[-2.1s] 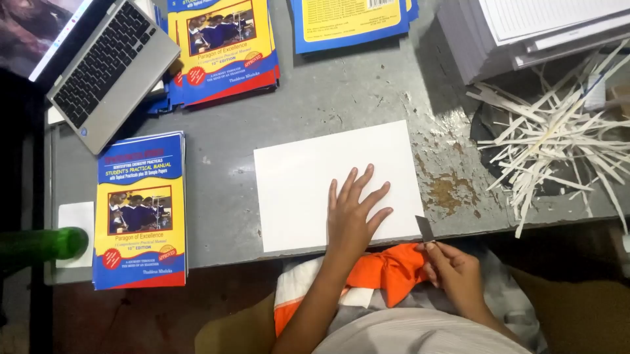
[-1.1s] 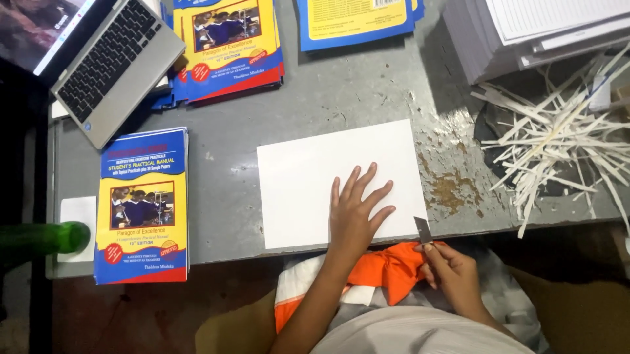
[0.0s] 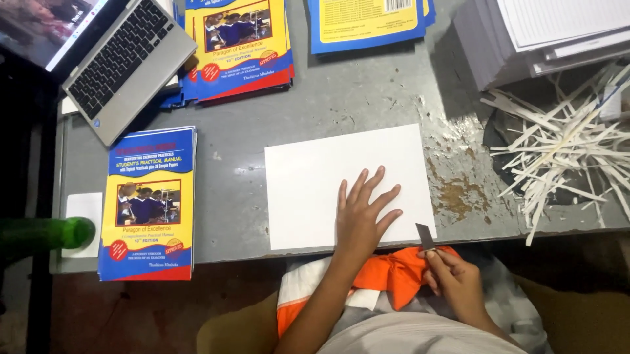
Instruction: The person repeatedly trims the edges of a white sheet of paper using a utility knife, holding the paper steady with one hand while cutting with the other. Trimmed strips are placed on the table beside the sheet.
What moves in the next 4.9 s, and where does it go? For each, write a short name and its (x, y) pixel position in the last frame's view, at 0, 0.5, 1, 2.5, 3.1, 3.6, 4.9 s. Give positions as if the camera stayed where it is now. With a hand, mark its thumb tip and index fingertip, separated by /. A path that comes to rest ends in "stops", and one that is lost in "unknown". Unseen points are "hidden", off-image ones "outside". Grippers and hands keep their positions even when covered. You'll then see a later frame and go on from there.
utility knife blade: (426, 239) (426, 234) (420, 234) (409, 239) (411, 238) (402, 236) (416, 226)
left hand: (400, 211)/(399, 189) (399, 210)/(398, 189) (399, 209)/(397, 189) (396, 209)/(398, 188) (395, 207)/(398, 189) (394, 207)/(396, 189) (365, 198)/(372, 183)
right hand: (431, 254)/(418, 256) (431, 251)/(418, 252) (424, 250)/(412, 254) (414, 255)/(402, 258) (416, 254)/(405, 258) (407, 251)/(397, 256) (422, 241)/(408, 247)

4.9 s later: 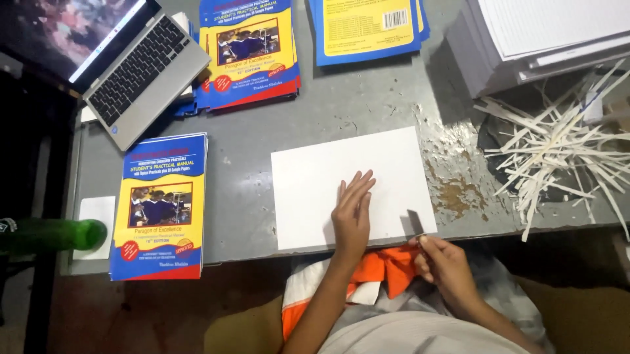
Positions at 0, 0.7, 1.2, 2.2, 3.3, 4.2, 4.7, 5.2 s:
white sheet of paper: (351, 188) (359, 186) (358, 181) (357, 181) (366, 169) (352, 185) (384, 187) (384, 190)
utility knife blade: (416, 225) (451, 189) (413, 195) (620, 159) (538, 177) (480, 217) (450, 237) (440, 236)
left hand: (368, 195)/(374, 181) (341, 204)/(337, 188) (337, 199)/(335, 183) (352, 197)/(344, 180) (452, 148)/(457, 134) (347, 225)/(320, 190) (373, 231)/(348, 191) (374, 229)/(349, 192)
right hand: (423, 239)/(409, 245) (458, 207)/(448, 209) (423, 204)/(406, 213) (614, 181)/(608, 170) (540, 203)/(538, 193) unknown

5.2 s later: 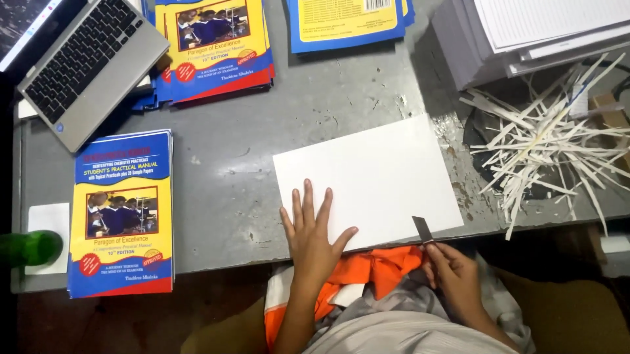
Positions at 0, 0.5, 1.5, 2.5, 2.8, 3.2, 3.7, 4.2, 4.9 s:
utility knife blade: (423, 231) (423, 237) (418, 236) (406, 233) (405, 234) (400, 233) (399, 239) (431, 220) (585, 179)
left hand: (356, 227)/(329, 189) (357, 227)/(330, 189) (357, 227)/(330, 188) (357, 228)/(330, 189) (357, 227)/(330, 189) (357, 227)/(330, 188) (357, 227)/(329, 188) (358, 226)/(329, 188) (331, 213)/(312, 187)
right hand: (429, 247)/(419, 255) (428, 253)/(421, 259) (423, 253)/(411, 256) (412, 251)/(402, 255) (410, 251)/(399, 255) (405, 250)/(395, 253) (405, 254)/(395, 259) (433, 239)/(419, 243) (582, 201)/(569, 198)

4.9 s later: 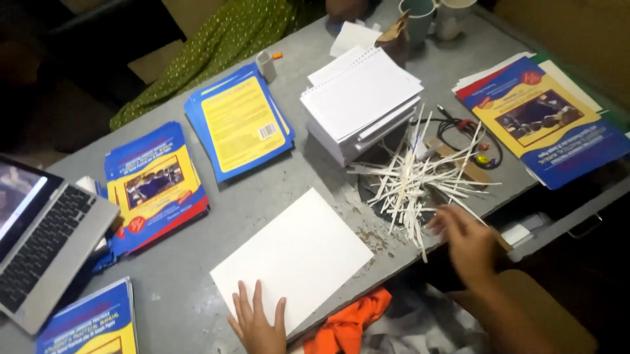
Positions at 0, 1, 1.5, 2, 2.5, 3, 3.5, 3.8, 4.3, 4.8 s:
utility knife blade: (437, 201) (490, 150) (390, 219) (408, 196) (376, 184) (381, 193) (381, 193) (381, 193) (381, 193) (381, 184)
left hand: (283, 301)/(260, 284) (377, 340)/(384, 321) (246, 327)/(227, 305) (286, 330)/(262, 306) (286, 338)/(259, 305) (324, 350)/(323, 347) (259, 343)/(253, 325) (273, 337)/(261, 311) (277, 336)/(267, 311) (278, 333)/(269, 308)
right hand: (441, 217)/(435, 217) (484, 168)/(479, 151) (400, 221)/(392, 222) (416, 211)/(415, 200) (377, 197)/(381, 192) (392, 283)/(413, 296) (405, 295)/(415, 297) (355, 307)/(320, 298) (391, 260)/(383, 255) (384, 196)/(391, 191)

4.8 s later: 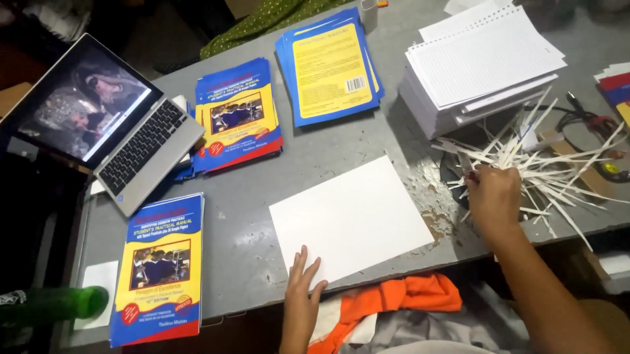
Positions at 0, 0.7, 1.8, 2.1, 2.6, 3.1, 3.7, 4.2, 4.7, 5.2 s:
utility knife blade: (468, 167) (484, 158) (514, 150) (513, 149) (517, 150) (545, 143) (408, 238) (437, 259) (440, 259) (419, 268)
left hand: (325, 282)/(320, 258) (410, 216)/(413, 209) (496, 150)/(495, 150) (507, 150)/(501, 148) (502, 150)/(502, 150) (490, 175)/(493, 167) (349, 255)/(331, 225) (377, 257)/(367, 226) (377, 258)/(369, 228) (379, 261)/(374, 235)
right hand: (467, 181)/(477, 178) (488, 179)/(490, 164) (513, 173)/(517, 159) (512, 173)/(516, 160) (514, 170)/(520, 157) (542, 163)/(551, 153) (423, 254)/(414, 254) (447, 278)/(441, 280) (448, 277)/(444, 281) (431, 284)/(429, 294)

